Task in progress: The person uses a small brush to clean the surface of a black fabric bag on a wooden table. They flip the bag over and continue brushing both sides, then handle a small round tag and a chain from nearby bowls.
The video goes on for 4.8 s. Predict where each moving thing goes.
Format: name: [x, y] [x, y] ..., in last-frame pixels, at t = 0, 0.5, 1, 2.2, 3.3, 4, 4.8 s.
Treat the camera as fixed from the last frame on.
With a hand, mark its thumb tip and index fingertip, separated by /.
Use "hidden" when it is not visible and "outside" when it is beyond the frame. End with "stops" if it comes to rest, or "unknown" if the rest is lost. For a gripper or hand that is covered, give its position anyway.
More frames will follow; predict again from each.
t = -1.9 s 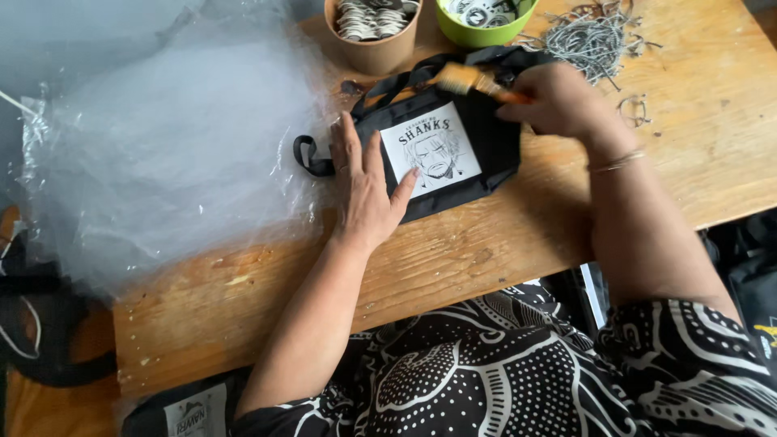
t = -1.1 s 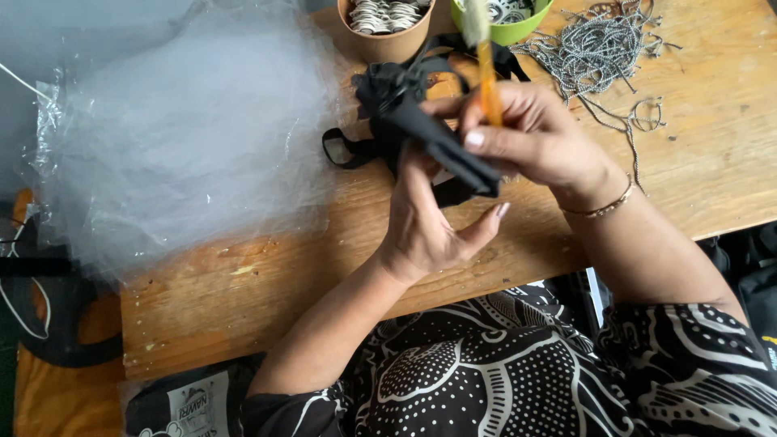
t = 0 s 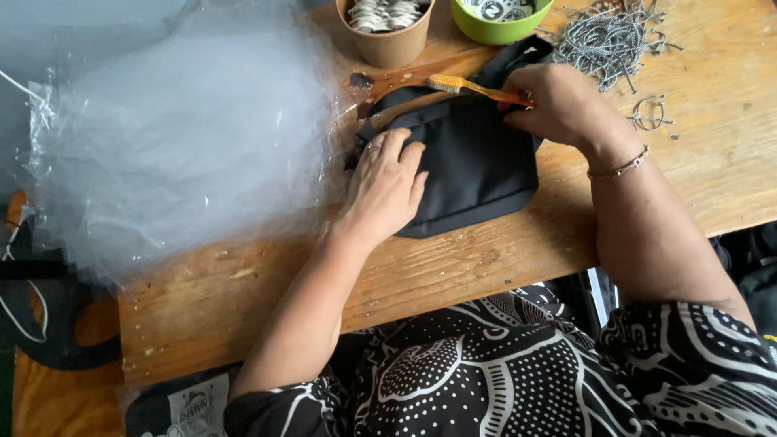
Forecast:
orange toothbrush: [498, 95] [488, 115] [551, 101] [502, 96] [455, 120] [535, 93] [522, 129]
left hand: [423, 174]/[420, 150] [417, 156]/[368, 106] [439, 176]/[382, 112] [454, 202]/[387, 109] [456, 204]/[395, 113] stops
right hand: [516, 120]/[509, 107] [493, 113]/[507, 112] [556, 96]/[574, 94] [510, 99]/[516, 85] [459, 124]/[466, 112] [546, 93]/[550, 79] [527, 121]/[524, 118]

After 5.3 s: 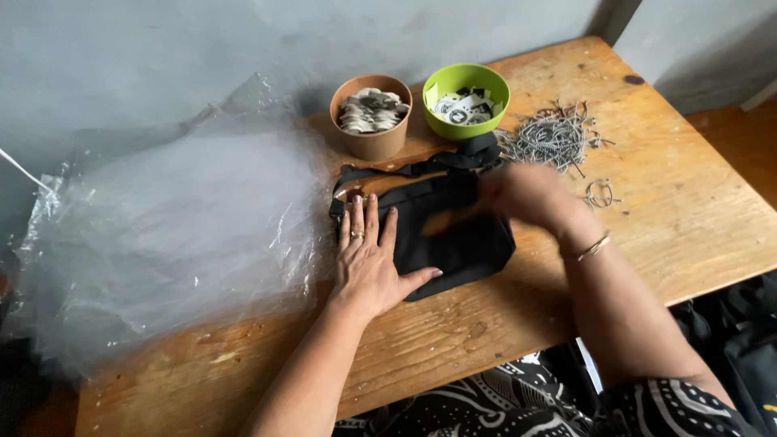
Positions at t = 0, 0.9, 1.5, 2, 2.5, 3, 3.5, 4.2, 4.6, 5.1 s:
orange toothbrush: [478, 210] [528, 178] [527, 175] [406, 213] [503, 198] [493, 240] [457, 212] [484, 250] [427, 252] [476, 224]
left hand: [440, 275]/[392, 210] [435, 268]/[389, 204] [437, 279]/[374, 195] [436, 278]/[361, 193] [436, 266]/[386, 203] [436, 280]/[389, 208] [433, 269]/[383, 196] [425, 257]/[383, 200] [425, 255]/[386, 200] [437, 267]/[387, 200]
right hand: [473, 210]/[478, 198] [532, 176]/[538, 174] [531, 172]/[542, 167] [409, 212]/[415, 202] [520, 188]/[516, 192] [493, 233]/[493, 226] [462, 210]/[465, 199] [492, 244]/[476, 231] [429, 254]/[429, 243] [473, 228]/[470, 212]

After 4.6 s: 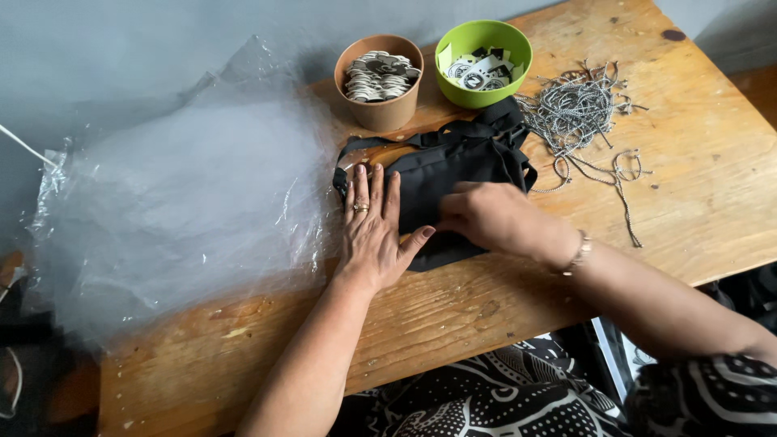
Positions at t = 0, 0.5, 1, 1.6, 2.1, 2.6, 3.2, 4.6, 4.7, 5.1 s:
black fabric bag with white Shanks patch: [447, 204] [447, 204] [447, 204] [447, 204] [447, 204] [447, 204] [447, 204] [432, 186] [432, 189] [429, 193]
orange toothbrush: [438, 227] [491, 198] [523, 202] [502, 145] [501, 130] [550, 141] [578, 122] [548, 118] [543, 125] [520, 141]
left hand: [436, 232]/[395, 173] [448, 244]/[396, 173] [445, 239]/[394, 175] [446, 247]/[395, 176] [446, 250]/[384, 167] [446, 242]/[388, 170] [447, 239]/[383, 169] [409, 264]/[406, 225] [418, 219]/[404, 194] [437, 232]/[386, 181]
right hand: [441, 229]/[440, 218] [487, 202]/[484, 185] [530, 199]/[532, 199] [510, 143]/[526, 136] [505, 132]/[514, 123] [551, 137]/[575, 140] [591, 122]/[605, 124] [549, 127]/[565, 145] [541, 130]/[539, 132] [529, 142]/[537, 138]

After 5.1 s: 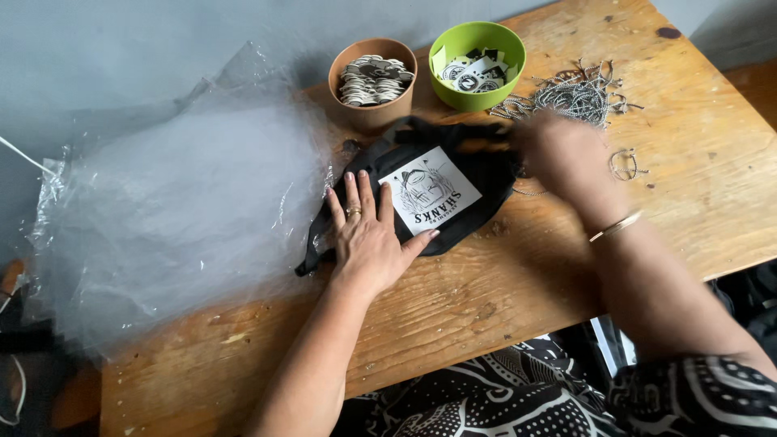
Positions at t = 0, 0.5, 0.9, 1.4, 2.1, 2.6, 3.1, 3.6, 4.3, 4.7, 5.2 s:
black fabric bag with white Shanks patch: [425, 197] [425, 197] [425, 197] [441, 212] [426, 171] [475, 216] [455, 252] [462, 273] [452, 277] [441, 273] [453, 272]
orange toothbrush: [512, 146] [493, 139] [515, 148] [573, 139] [523, 145] stops
left hand: [433, 236]/[382, 185] [435, 237]/[377, 194] [435, 236]/[376, 197] [409, 208]/[379, 187] [380, 179]/[368, 177] [324, 176]/[372, 179] [391, 183]/[380, 174] [388, 165]/[391, 175] [399, 190]/[394, 193] [378, 187]/[355, 183] [386, 192]/[364, 170]
right hand: [525, 144]/[533, 140] [508, 132]/[516, 135] [517, 148]/[515, 144] [573, 130]/[584, 135] [470, 173]/[461, 168] [502, 185]/[490, 170] [444, 206]/[446, 194] [436, 182]/[429, 166] [396, 96]/[404, 99] [508, 21]/[501, 23] [426, 196]/[409, 136]

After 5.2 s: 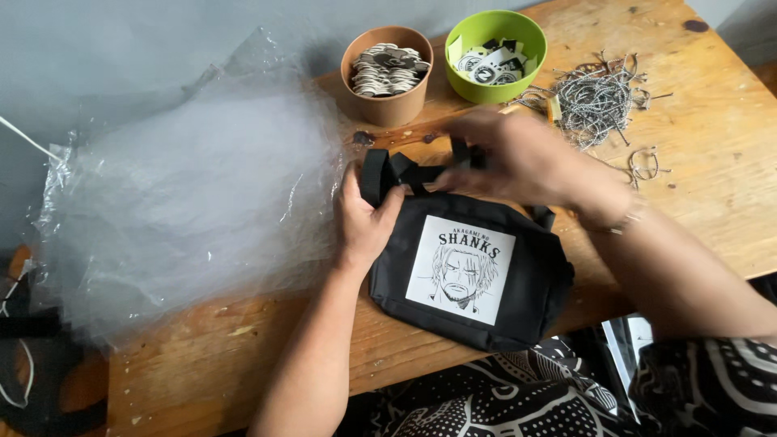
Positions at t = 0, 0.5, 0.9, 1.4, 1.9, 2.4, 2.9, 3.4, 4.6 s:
black fabric bag with white Shanks patch: [467, 271] [470, 264] [462, 238] [476, 228] [479, 244] [474, 233] [468, 233] [469, 225] [471, 239]
left hand: [399, 186]/[378, 164] [426, 190]/[389, 154] [406, 175]/[382, 171] [373, 159]/[350, 154] [426, 201]/[408, 176] [408, 188]/[408, 167] [405, 187]/[397, 164] [402, 183]/[390, 162] [425, 189]/[415, 190]
right hand: [443, 192]/[427, 129] [460, 132]/[447, 103] [510, 167]/[513, 143] [455, 179]/[448, 155] [437, 187]/[425, 166] [477, 157]/[467, 148] [467, 168]/[460, 163] [458, 179]/[456, 159] [453, 171]/[456, 173]

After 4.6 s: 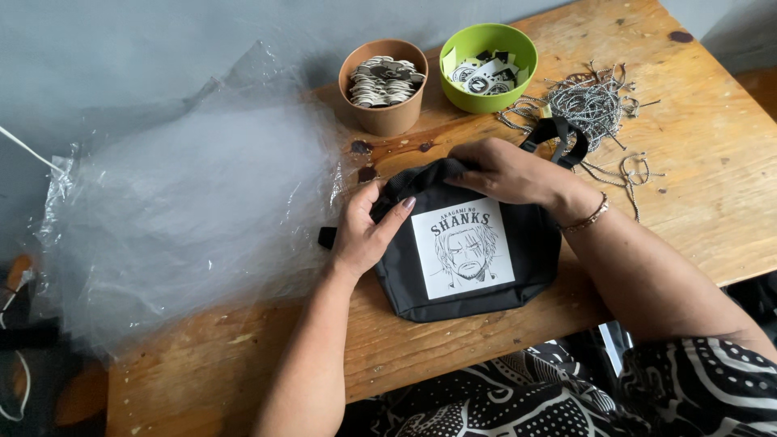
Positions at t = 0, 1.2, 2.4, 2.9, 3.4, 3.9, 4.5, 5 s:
black fabric bag with white Shanks patch: [467, 244] [463, 265] [460, 259] [467, 255] [465, 260] [463, 257] [454, 247] [451, 245]
left hand: [422, 196]/[412, 197] [405, 201]/[399, 197] [407, 210]/[404, 188] [406, 189]/[403, 193] [434, 215]/[420, 208] [428, 215]/[410, 202] [412, 203]/[395, 182] [406, 204]/[391, 181]
right hand: [450, 178]/[452, 180] [481, 200]/[457, 207] [449, 185]/[441, 199] [447, 213]/[454, 207] [440, 217]/[463, 217] [446, 210]/[448, 197] [424, 196]/[446, 184] [429, 192]/[439, 180]

